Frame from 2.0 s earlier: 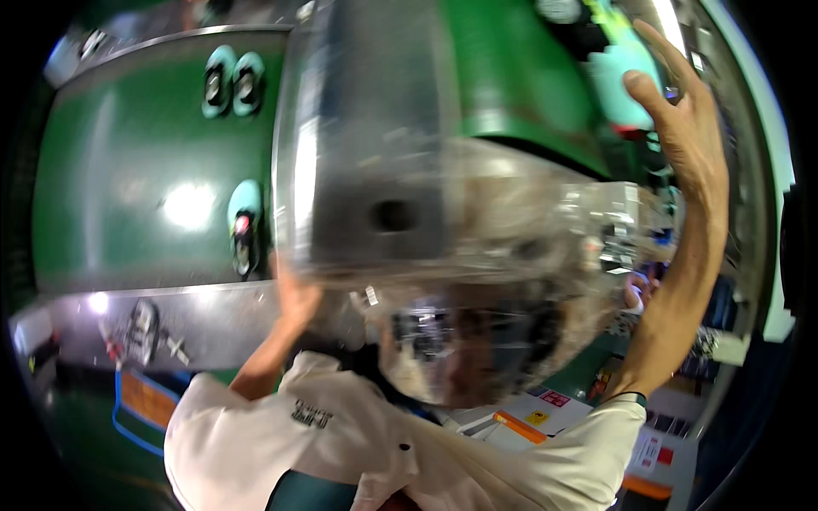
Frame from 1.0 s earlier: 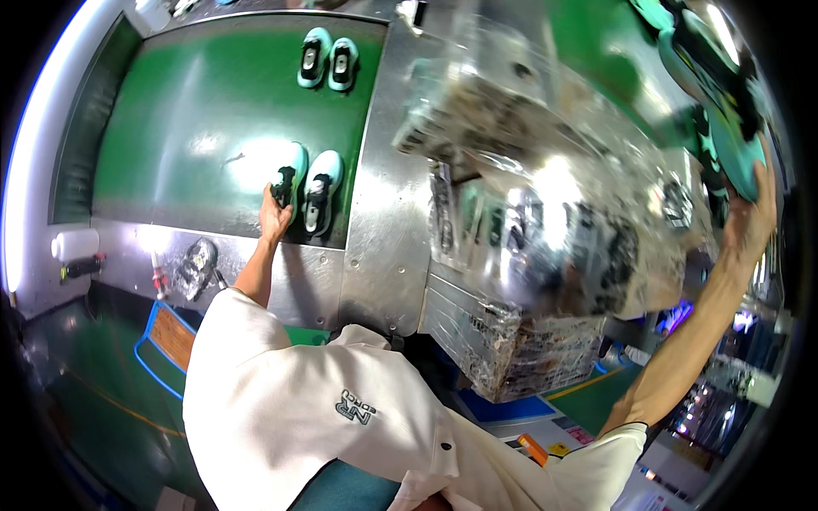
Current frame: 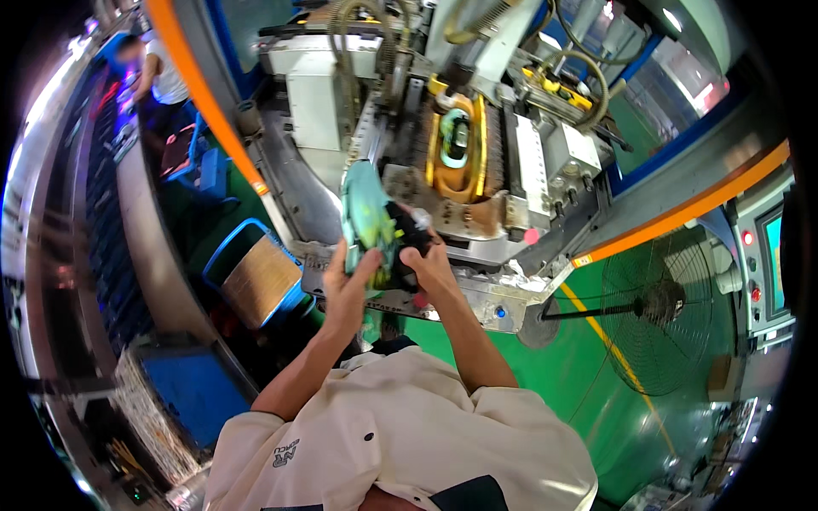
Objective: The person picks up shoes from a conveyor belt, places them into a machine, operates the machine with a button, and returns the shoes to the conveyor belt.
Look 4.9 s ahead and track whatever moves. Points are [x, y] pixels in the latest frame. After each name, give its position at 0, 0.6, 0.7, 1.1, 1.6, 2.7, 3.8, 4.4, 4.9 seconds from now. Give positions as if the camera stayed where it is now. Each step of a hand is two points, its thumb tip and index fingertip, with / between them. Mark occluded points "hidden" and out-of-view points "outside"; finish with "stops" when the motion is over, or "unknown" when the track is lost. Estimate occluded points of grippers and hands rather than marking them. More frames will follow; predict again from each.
mint and black sneaker: [381, 227] [541, 203] [533, 174] [451, 140] [427, 136] hidden hidden hidden hidden
mint and black sneaker: [455, 137] [447, 129] [444, 138] [357, 188] [263, 338] outside hidden hidden hidden
mint and black sneaker: hidden hidden hidden hidden hidden hidden [86, 374] [520, 201] [565, 230]
mint and black sneaker: hidden hidden hidden hidden hidden hidden hidden [549, 144] [489, 142]
left hand: [373, 254]/[368, 233] [452, 153]/[433, 138] [447, 151]/[433, 143] [329, 246]/[323, 234] [281, 371]/[278, 370] [327, 510]/outside [130, 384]/[126, 337] [487, 235]/[475, 211] [504, 168]/[479, 151]
right hand: [408, 244]/[402, 212] [544, 211]/[561, 203] [537, 183]/[549, 176] [452, 135]/[468, 133] [396, 181]/[399, 164] unknown

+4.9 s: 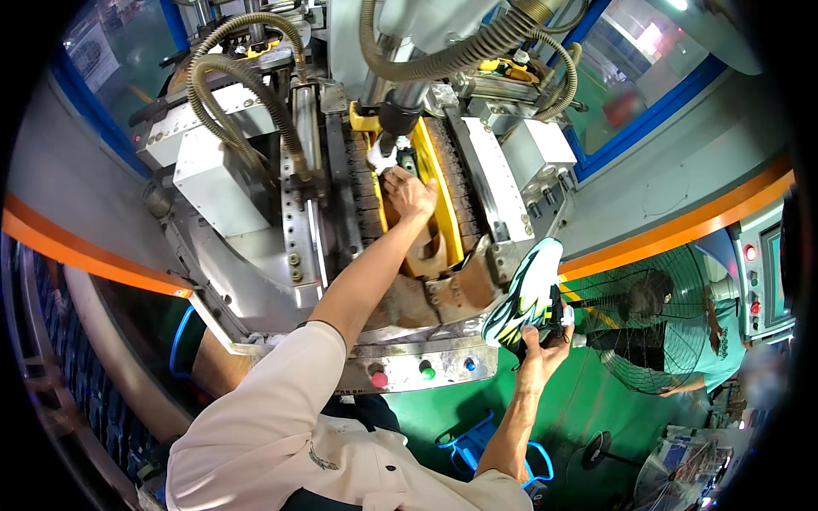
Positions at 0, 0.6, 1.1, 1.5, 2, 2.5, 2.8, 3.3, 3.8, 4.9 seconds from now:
mint and black sneaker: [530, 300] [369, 176] [343, 182] [343, 182] [343, 182] hidden hidden hidden hidden hidden
mint and black sneaker: [401, 160] [263, 329] [204, 423] [224, 427] [226, 425] [250, 485] outside outside outside outside
left hand: [432, 183]/[393, 168] [266, 367]/[262, 340] [235, 460]/[210, 449] [235, 462]/[229, 446] [236, 460]/[232, 447] [274, 486]/[270, 477] outside/[301, 510] outside outside outside/[208, 489]
right hand: [527, 326]/[559, 303] [371, 166]/[393, 156] [322, 276]/[320, 254] [295, 348]/[285, 340] [361, 1]/outside [330, 65]/[344, 55] [237, 149]/[244, 136] unknown

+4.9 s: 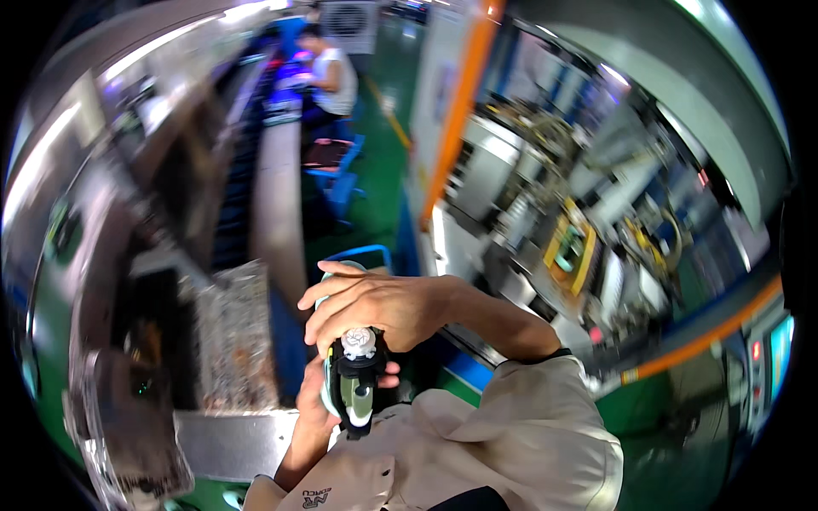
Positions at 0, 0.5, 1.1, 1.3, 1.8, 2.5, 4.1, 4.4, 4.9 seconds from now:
mint and black sneaker: [353, 358] [565, 299] [625, 301] [597, 257] [561, 235] hidden hidden hidden hidden
mint and black sneaker: [570, 248] [570, 248] [562, 244] [563, 254] [423, 288] [320, 467] hidden hidden hidden
mint and black sneaker: hidden hidden hidden hidden hidden hidden [53, 277] [276, 242] [577, 257]
left hand: [297, 366]/[357, 335] [553, 301]/[545, 279] [561, 251]/[551, 243] [551, 259]/[546, 259] [410, 327]/[391, 323] [327, 477]/[327, 473] [209, 407]/[208, 362] [300, 264]/[301, 242] [545, 256]/[534, 246]
right hand: [371, 341]/[332, 346] [562, 316]/[570, 305] [628, 305]/[638, 305] [603, 256]/[611, 256] [553, 236]/[574, 230] [432, 254]/[429, 244] [90, 282]/[67, 218] [338, 243]/[333, 207] [563, 277]/[583, 262]

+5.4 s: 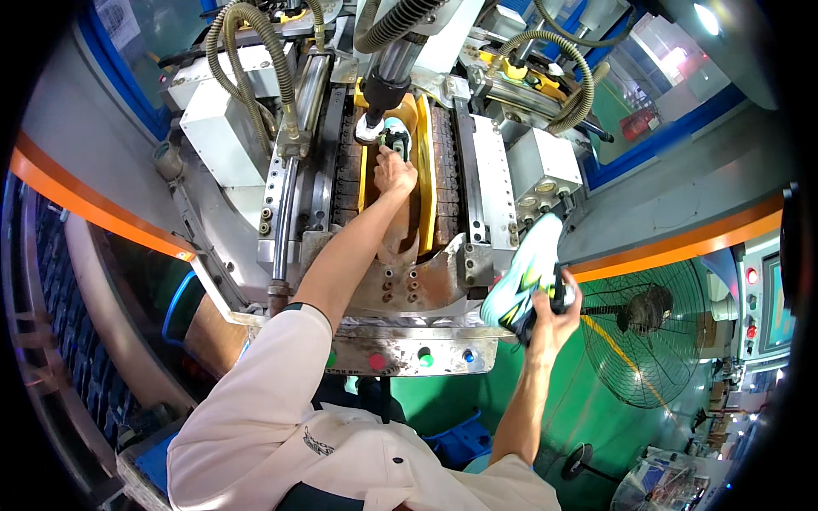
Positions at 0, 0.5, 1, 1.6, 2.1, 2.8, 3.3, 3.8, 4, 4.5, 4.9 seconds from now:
mint and black sneaker: hidden hidden hidden hidden hidden hidden hidden [556, 247] [556, 247] [436, 164] [380, 244]
mint and black sneaker: [530, 281] [386, 158] [333, 184] hidden hidden hidden hidden hidden hidden hidden hidden
mint and black sneaker: [395, 141] [237, 316] [219, 453] outside outside stops
mint and black sneaker: hidden hidden hidden hidden hidden hidden outside [367, 367] [486, 309] [555, 306] [460, 176]
left hand: [412, 165]/[383, 152] [226, 363]/[229, 331] [244, 473]/[243, 463] outside outside outside outside/[175, 509] [372, 392]/[353, 360] [442, 336]/[426, 297] [446, 183]/[419, 163] [362, 266]/[359, 256]
right hand: [537, 289]/[562, 270] [384, 146]/[409, 136] [300, 286]/[294, 271] [110, 429]/[106, 426] unknown

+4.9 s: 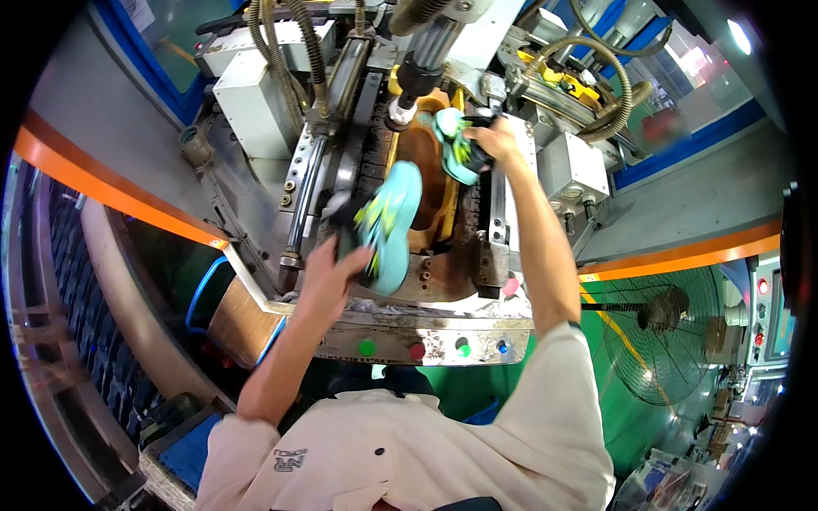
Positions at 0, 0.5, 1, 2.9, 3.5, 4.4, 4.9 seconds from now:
mint and black sneaker: [381, 227] [237, 436] [307, 500] outside stops
mint and black sneaker: hidden hidden hidden hidden [569, 240] [458, 158] [263, 357]
mint and black sneaker: [461, 144] [400, 134] [400, 197] hidden hidden hidden hidden
mint and black sneaker: hidden hidden hidden hidden [419, 403] [571, 211] [449, 150]
left hand: [364, 250]/[360, 239] [262, 456]/[254, 445] [315, 488]/[317, 483] outside [403, 402]/[386, 367] [454, 163]/[440, 159] [258, 403]/[244, 377]
right hand: [461, 135]/[476, 130] [391, 156]/[415, 126] [314, 305]/[303, 300] unknown

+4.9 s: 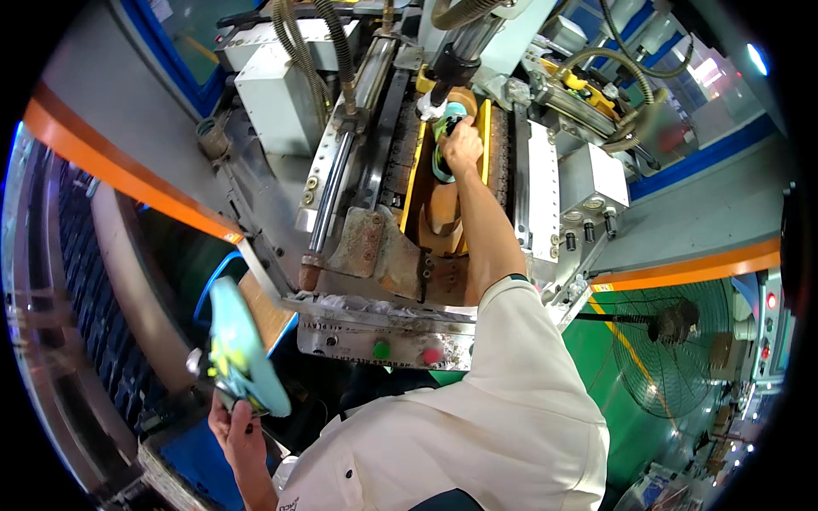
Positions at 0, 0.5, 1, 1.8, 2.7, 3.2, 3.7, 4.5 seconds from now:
mint and black sneaker: [239, 351] [268, 399] [275, 388] [301, 432] outside outside outside outside
left hand: [244, 402]/[233, 375] [261, 433]/[257, 414] [269, 429]/[263, 411] [285, 453]/[283, 435] [306, 481]/[300, 467] [312, 504]/[314, 503] [304, 495]/[311, 507] outside
right hand: [446, 136]/[469, 124] outside outside [370, 275]/[369, 266] [480, 42]/[486, 28] [289, 69]/[289, 50] unknown

